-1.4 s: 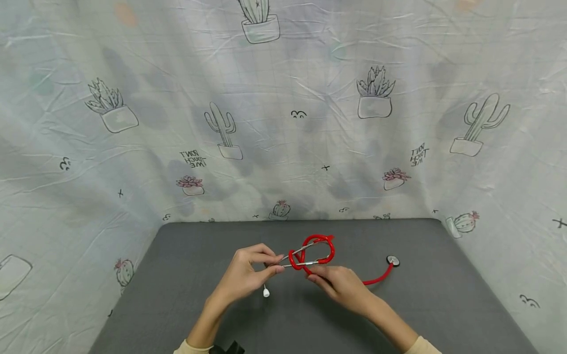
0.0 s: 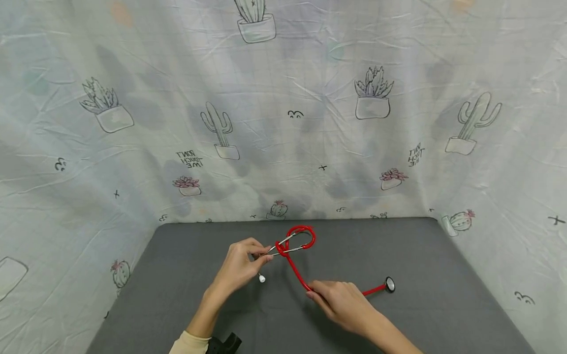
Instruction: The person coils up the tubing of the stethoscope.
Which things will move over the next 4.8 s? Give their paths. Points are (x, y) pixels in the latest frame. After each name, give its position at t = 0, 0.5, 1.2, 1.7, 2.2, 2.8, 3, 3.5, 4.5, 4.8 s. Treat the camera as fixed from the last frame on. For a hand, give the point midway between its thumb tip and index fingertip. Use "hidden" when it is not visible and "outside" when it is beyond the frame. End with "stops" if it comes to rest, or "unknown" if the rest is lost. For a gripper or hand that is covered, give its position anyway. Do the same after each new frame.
red stethoscope: (307, 230) (296, 224) (307, 243) (319, 259) (346, 286) (352, 297) (353, 293) (351, 280) (331, 248) (325, 239)
left hand: (269, 258) (261, 252) (268, 266) (283, 278) (291, 297) (294, 308) (293, 306) (290, 297) (278, 275) (276, 271)
right hand: (308, 301) (311, 309) (315, 311) (329, 268) (332, 253) (325, 252) (321, 256) (317, 269) (302, 291) (298, 297)

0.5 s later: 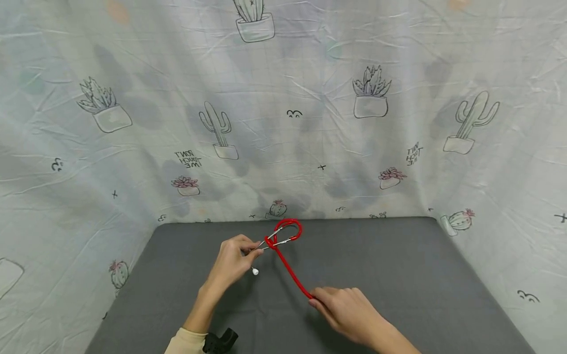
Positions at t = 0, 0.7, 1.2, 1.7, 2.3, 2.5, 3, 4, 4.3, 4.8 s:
red stethoscope: (295, 223) (306, 242) (318, 258) (345, 285) (351, 296) (352, 292) (350, 280) (330, 247) (324, 238) (316, 229)
left hand: (260, 252) (267, 266) (282, 277) (291, 297) (293, 307) (292, 305) (289, 296) (277, 275) (275, 270) (272, 264)
right hand: (310, 308) (314, 310) (328, 267) (331, 252) (324, 251) (320, 255) (316, 268) (301, 290) (297, 297) (299, 302)

